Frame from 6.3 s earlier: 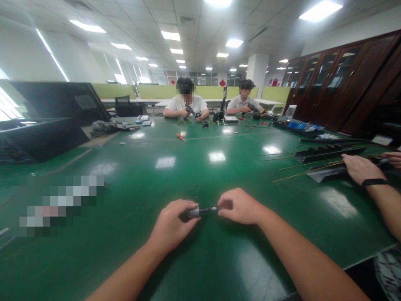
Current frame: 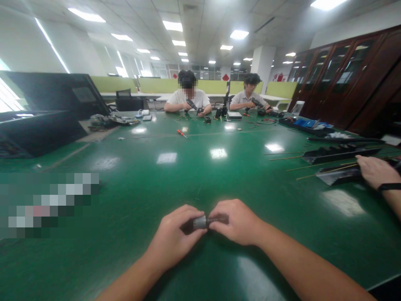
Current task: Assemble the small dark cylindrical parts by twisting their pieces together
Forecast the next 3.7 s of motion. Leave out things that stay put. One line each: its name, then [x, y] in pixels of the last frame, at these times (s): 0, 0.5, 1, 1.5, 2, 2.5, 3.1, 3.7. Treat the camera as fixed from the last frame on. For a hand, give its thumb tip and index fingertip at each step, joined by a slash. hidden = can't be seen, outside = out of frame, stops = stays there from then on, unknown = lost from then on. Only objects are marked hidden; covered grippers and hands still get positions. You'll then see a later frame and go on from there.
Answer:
small black ring: [208, 222] [208, 222] [209, 221] [209, 221] [211, 219] [212, 219] [214, 216] [215, 215]
left hand: [203, 227]/[206, 219] [203, 227]/[205, 219] [202, 228]/[205, 218] [201, 227]/[204, 217] [200, 227]/[202, 217] [199, 226]/[201, 216] [198, 225]/[199, 214] [197, 224]/[198, 213]
right hand: [210, 226]/[209, 223] [212, 227]/[210, 224] [212, 227]/[211, 224] [213, 226]/[212, 223] [214, 224]/[214, 221] [214, 223]/[214, 221] stops

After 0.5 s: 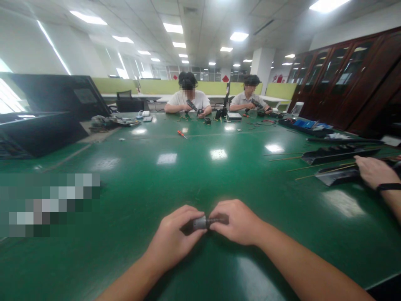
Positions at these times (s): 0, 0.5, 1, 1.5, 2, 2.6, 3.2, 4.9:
dark cylindrical shaft part with silver collar: [200, 222] [200, 223] [199, 223] [197, 222] [195, 221] [194, 220] [193, 220] [10, 297]
small black ring: [208, 222] [208, 221] [209, 221] [211, 219] [212, 219] [213, 216] [215, 215] hidden
left hand: [203, 227]/[205, 218] [202, 227]/[205, 218] [201, 226]/[204, 217] [200, 227]/[202, 217] [198, 226]/[201, 216] [197, 225]/[199, 214] [197, 224]/[198, 213] unknown
right hand: [212, 227]/[210, 224] [212, 227]/[211, 224] [212, 226]/[212, 223] [214, 224]/[213, 221] [214, 223]/[214, 221] [215, 221]/[215, 219] [215, 220]/[216, 218] [213, 225]/[212, 220]

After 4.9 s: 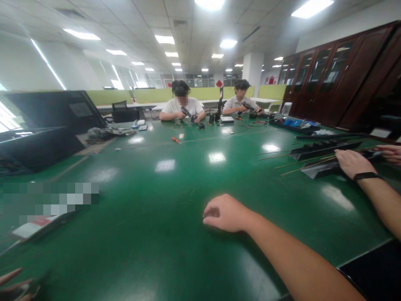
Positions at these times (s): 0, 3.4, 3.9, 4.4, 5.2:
dark cylindrical shaft part with silver collar: [22, 292] [126, 225] [195, 216] [192, 218] [194, 220]
right hand: [204, 223]/[204, 219] [203, 231]/[198, 216] [210, 222]/[206, 200] [207, 228]/[204, 215] [206, 224]/[204, 221]

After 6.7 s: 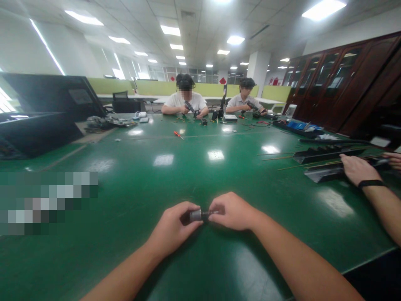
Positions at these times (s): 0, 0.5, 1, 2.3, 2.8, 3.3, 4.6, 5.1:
dark cylindrical shaft part with silver collar: [196, 216] [195, 214] [194, 213] [167, 189] [129, 212] [48, 261] [48, 261] [110, 225]
small black ring: [209, 215] [209, 213] [211, 210] [216, 207] [209, 217] [201, 229] hidden hidden
left hand: [199, 221]/[200, 213] [198, 220]/[198, 210] [197, 218]/[196, 208] [172, 194]/[168, 186] unknown
right hand: [211, 219]/[211, 217] [211, 217]/[212, 214] [212, 215]/[213, 213] [216, 213]/[216, 211] [211, 212]/[210, 211] [203, 240]/[198, 232] [209, 234]/[200, 219] [209, 234]/[200, 219]

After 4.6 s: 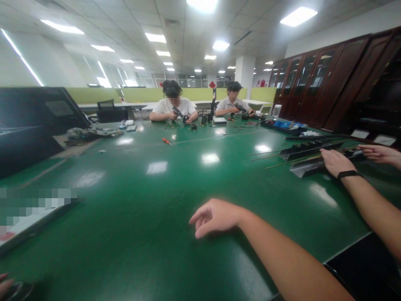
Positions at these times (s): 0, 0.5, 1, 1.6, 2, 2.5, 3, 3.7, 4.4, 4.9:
dark cylindrical shaft part with silver collar: [18, 292] [88, 246] [129, 219] [179, 232] [180, 236] [183, 241] [181, 240] [179, 238] [177, 237] [175, 235]
small black ring: hidden hidden hidden hidden [189, 234] [192, 238] [192, 237] [193, 234] [196, 231] [197, 228]
right hand: [196, 243]/[188, 227] [196, 243]/[188, 228] [198, 232]/[192, 213] [197, 250]/[191, 224] [193, 246]/[190, 234] [193, 246]/[193, 240] [194, 244]/[194, 239] [196, 240]/[195, 237] [197, 238]/[198, 233] [198, 235]/[199, 231]

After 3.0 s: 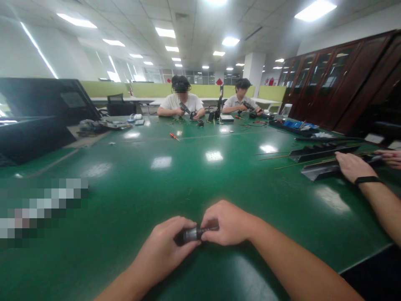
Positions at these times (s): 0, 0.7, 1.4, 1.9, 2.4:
dark cylindrical shaft part with silver collar: [191, 235] [189, 232] [187, 231] [185, 230] [183, 228]
small black ring: [200, 232] [201, 230] [204, 227] [205, 224] [207, 222]
left hand: [196, 239]/[195, 233] [195, 237]/[194, 229] [192, 236]/[191, 227] [189, 235]/[190, 225] [189, 234]/[188, 224]
right hand: [203, 240]/[202, 235] [204, 236]/[204, 232] [206, 234]/[206, 229] [207, 231]/[207, 227] [208, 228]/[209, 224]

